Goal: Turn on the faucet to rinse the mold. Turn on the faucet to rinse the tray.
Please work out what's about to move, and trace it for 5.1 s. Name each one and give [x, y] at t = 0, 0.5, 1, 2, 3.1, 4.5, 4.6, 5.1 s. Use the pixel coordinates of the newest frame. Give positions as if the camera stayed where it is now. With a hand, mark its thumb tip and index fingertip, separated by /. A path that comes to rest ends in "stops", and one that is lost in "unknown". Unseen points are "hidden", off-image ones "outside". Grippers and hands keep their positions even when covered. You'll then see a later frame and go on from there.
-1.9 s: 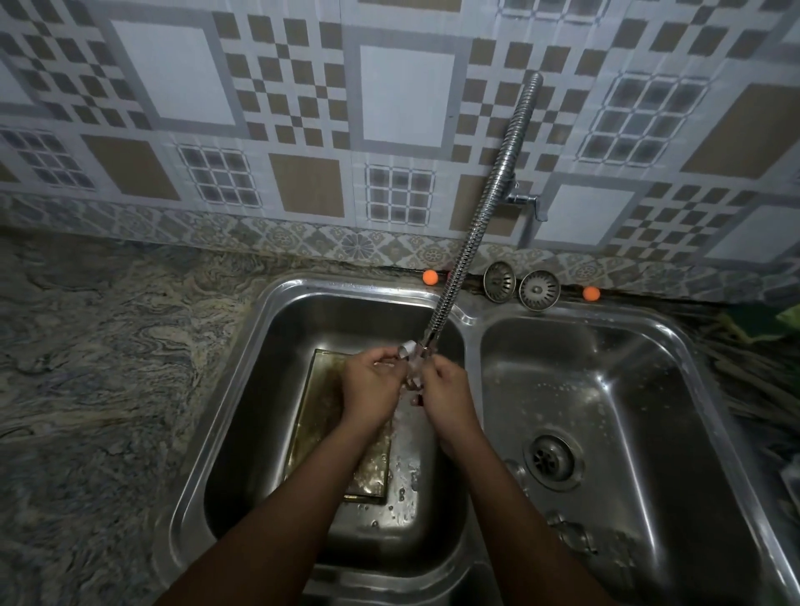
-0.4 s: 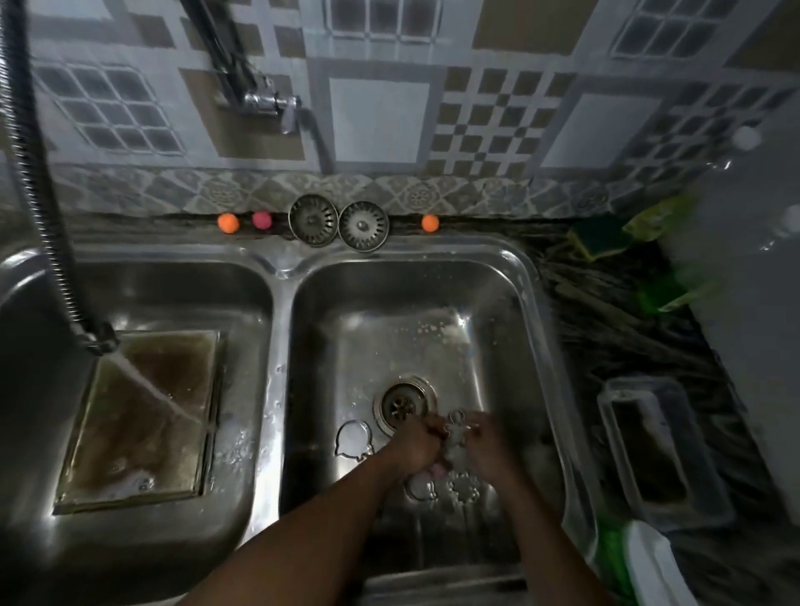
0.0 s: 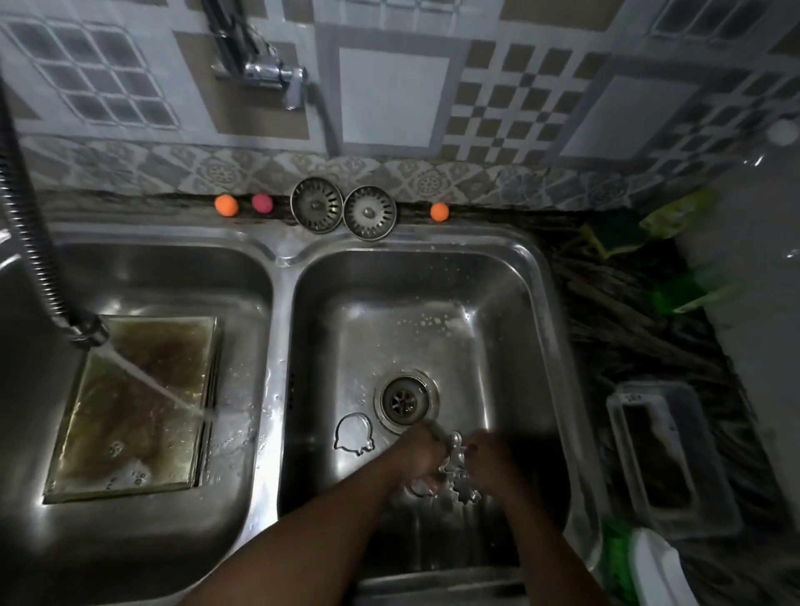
metal gingerbread-man cookie mold: [455, 460] [396, 493] stops
dark-stained golden metal tray: [135, 406] [135, 406] [135, 406] [135, 403] [250, 380] [181, 371] [177, 365] [197, 387]
left hand: [456, 446]/[455, 461] [286, 384]/[290, 397] [112, 422]/[108, 419] [53, 412]/[58, 391] [191, 376]/[201, 335] [99, 368]/[116, 325] [86, 366]/[101, 320] [100, 371]/[112, 329]
right hand: [470, 454]/[463, 456] [324, 367]/[318, 374] [175, 404]/[176, 411] [188, 396]/[213, 370] [315, 377]/[331, 345] [124, 378]/[129, 330] [150, 366]/[196, 318] [167, 326]/[212, 285]

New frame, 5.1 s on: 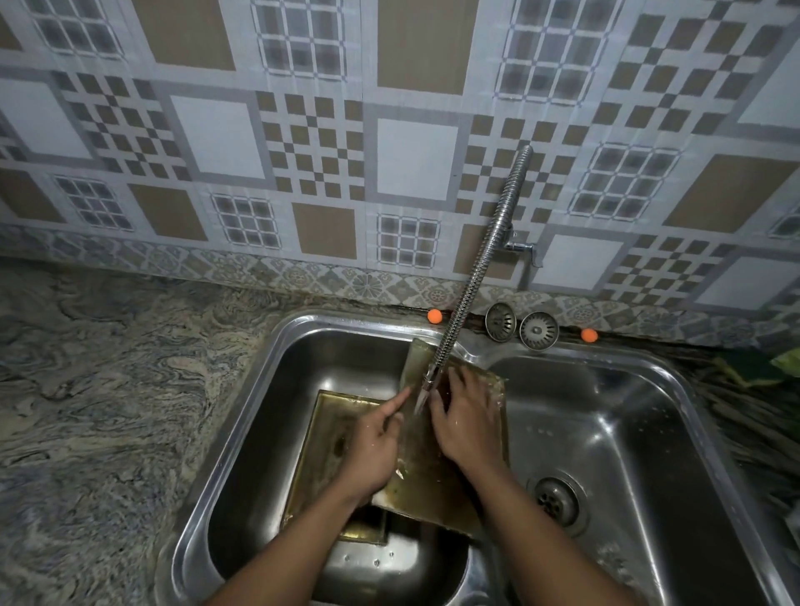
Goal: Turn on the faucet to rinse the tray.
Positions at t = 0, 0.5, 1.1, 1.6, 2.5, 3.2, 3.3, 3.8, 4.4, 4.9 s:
dark-stained golden metal tray: [444, 437] [419, 405] [436, 412] [453, 394] [455, 420] [448, 432] [448, 418] [454, 410] [457, 453] [440, 437]
left hand: [397, 412]/[409, 385] [385, 406]/[372, 370] [414, 420]/[401, 380] [465, 416]/[468, 370] [413, 410]/[413, 383] [406, 406]/[414, 381] [404, 397]/[413, 374] [406, 378]/[417, 370] [425, 433]/[434, 398] [410, 429]/[412, 391]
right hand: [433, 389]/[449, 366] [453, 453]/[459, 466] [468, 419]/[465, 395] [479, 413]/[462, 392] [424, 425]/[420, 392] [437, 381]/[450, 366] [424, 393]/[432, 371] [447, 435]/[452, 400] [450, 365]/[455, 353] [419, 391]/[413, 365]

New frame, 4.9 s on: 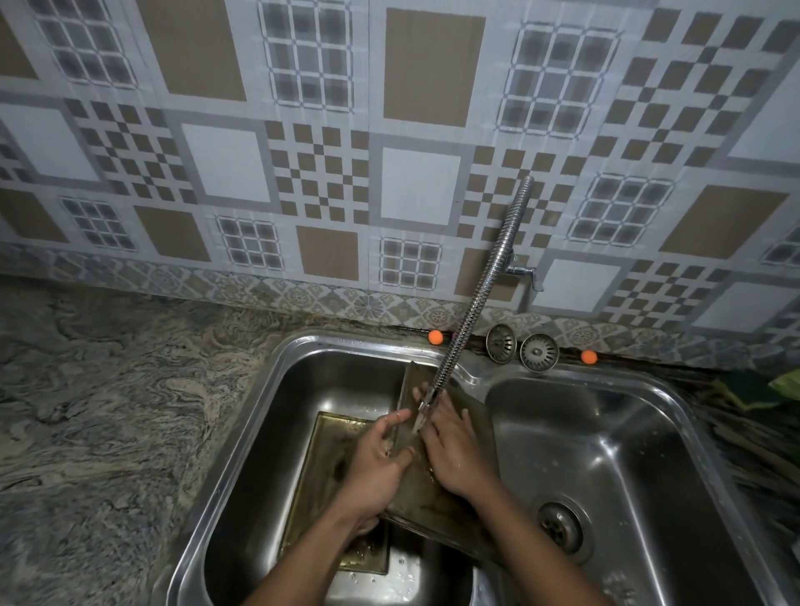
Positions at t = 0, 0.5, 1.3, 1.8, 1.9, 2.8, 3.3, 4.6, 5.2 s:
dark-stained golden metal tray: [444, 462] [440, 424] [426, 418] [415, 416] [437, 418] [611, 445] [572, 472] [559, 503] [559, 503]
left hand: [413, 455]/[415, 415] [413, 423]/[413, 393] [418, 443]/[393, 406] [391, 437]/[392, 394] [415, 439]/[420, 399] [554, 478]/[581, 423] [548, 502]/[537, 461] [363, 470]/[366, 470] [298, 479]/[300, 478]
right hand: [422, 414]/[415, 387] [440, 449]/[445, 410] [467, 430]/[462, 404] [435, 428]/[455, 404] [457, 434]/[476, 414] [646, 484]/[647, 468] [621, 500]/[614, 482] [390, 455]/[381, 457] [394, 490]/[392, 490]

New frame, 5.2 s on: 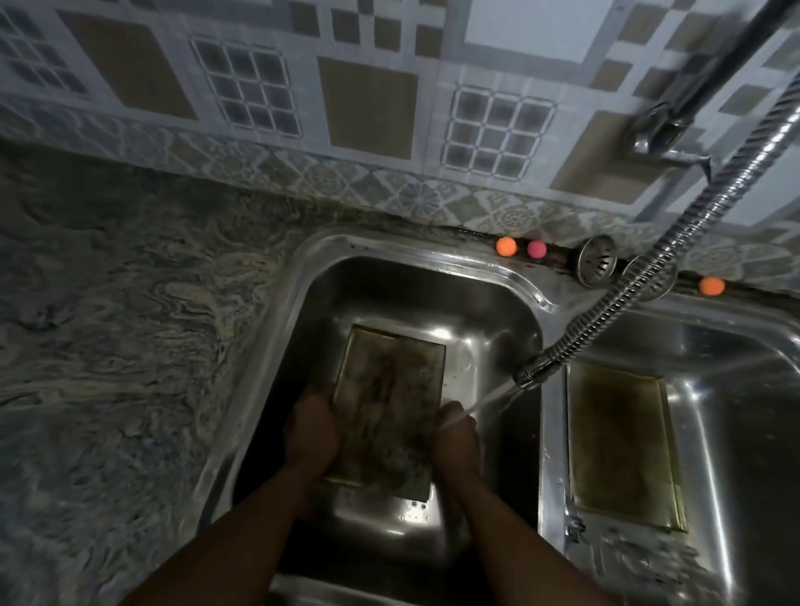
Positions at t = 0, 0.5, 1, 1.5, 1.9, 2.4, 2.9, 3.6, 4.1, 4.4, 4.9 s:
golden metal tray with dark streak: [388, 410] [389, 411] [394, 398] [432, 376] [487, 429] [487, 445] [506, 421] [489, 363] [527, 398] [566, 405] [668, 404]
left hand: [331, 406]/[334, 403] [334, 395]/[333, 382] [350, 378]/[345, 370] [381, 378]/[378, 358] [448, 418]/[443, 370] [460, 449]/[451, 388] [460, 381]/[454, 346] [471, 368]/[450, 309] [483, 364]/[461, 319] [556, 390]/[554, 308] [609, 408]/[597, 351]
right hand: [439, 421]/[435, 420] [435, 426]/[432, 427] [449, 397]/[447, 402] [510, 396]/[514, 396] [571, 427]/[573, 409] [495, 415]/[497, 395] [456, 380]/[454, 338] [553, 389]/[557, 381] [501, 422]/[474, 389] [620, 420]/[609, 391] [704, 382]/[707, 356]

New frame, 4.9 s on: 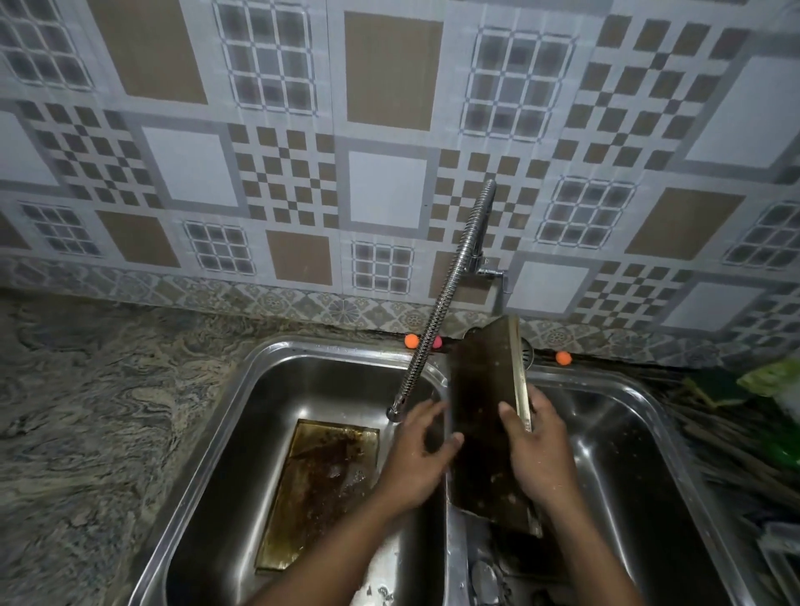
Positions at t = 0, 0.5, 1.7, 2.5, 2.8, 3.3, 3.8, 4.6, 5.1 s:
golden metal tray with dark streak: [491, 422] [404, 456] [401, 454] [402, 446] [423, 426] [447, 425] [582, 424] [542, 501] [537, 504]
left hand: [461, 434]/[451, 396] [384, 462]/[351, 395] [366, 414]/[365, 392] [368, 426]/[353, 392] [374, 405]/[366, 379] [420, 412]/[407, 381] [529, 453]/[536, 429] [513, 518]/[516, 469] [508, 522]/[508, 491]
right hand: [501, 400]/[497, 383] [444, 427]/[443, 413] [376, 448]/[380, 405] [400, 458]/[413, 416] [375, 439]/[371, 399] [443, 415]/[452, 387] [620, 437]/[611, 440] [595, 513]/[581, 496] [588, 519]/[575, 502]

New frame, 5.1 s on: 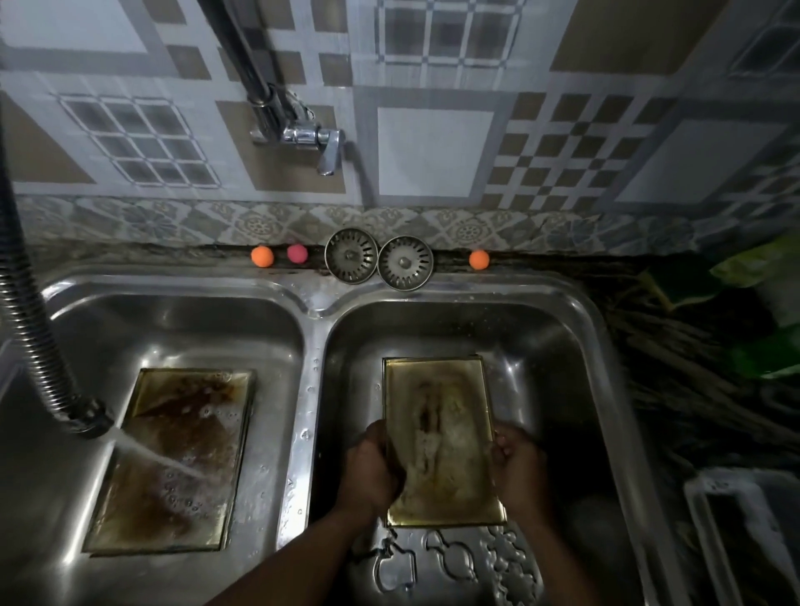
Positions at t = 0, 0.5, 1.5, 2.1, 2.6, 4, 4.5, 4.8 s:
golden metal tray with rusty patches: [172, 459] [172, 459] [172, 459] [174, 453] [175, 405] [222, 443] [240, 426] [195, 422]
left hand: [396, 469]/[402, 432] [404, 466]/[398, 424] [133, 458]/[131, 461] [98, 465]/[110, 450] [94, 422]/[103, 407] [133, 437]/[158, 399] [147, 415]/[187, 382] [137, 404]/[131, 357]
right hand: [496, 452]/[485, 434] [489, 441]/[474, 436] [189, 452]/[190, 463] [225, 443]/[224, 452] [240, 413]/[235, 410] [189, 380]/[218, 337] [170, 397]/[180, 348] [160, 541]/[144, 549]

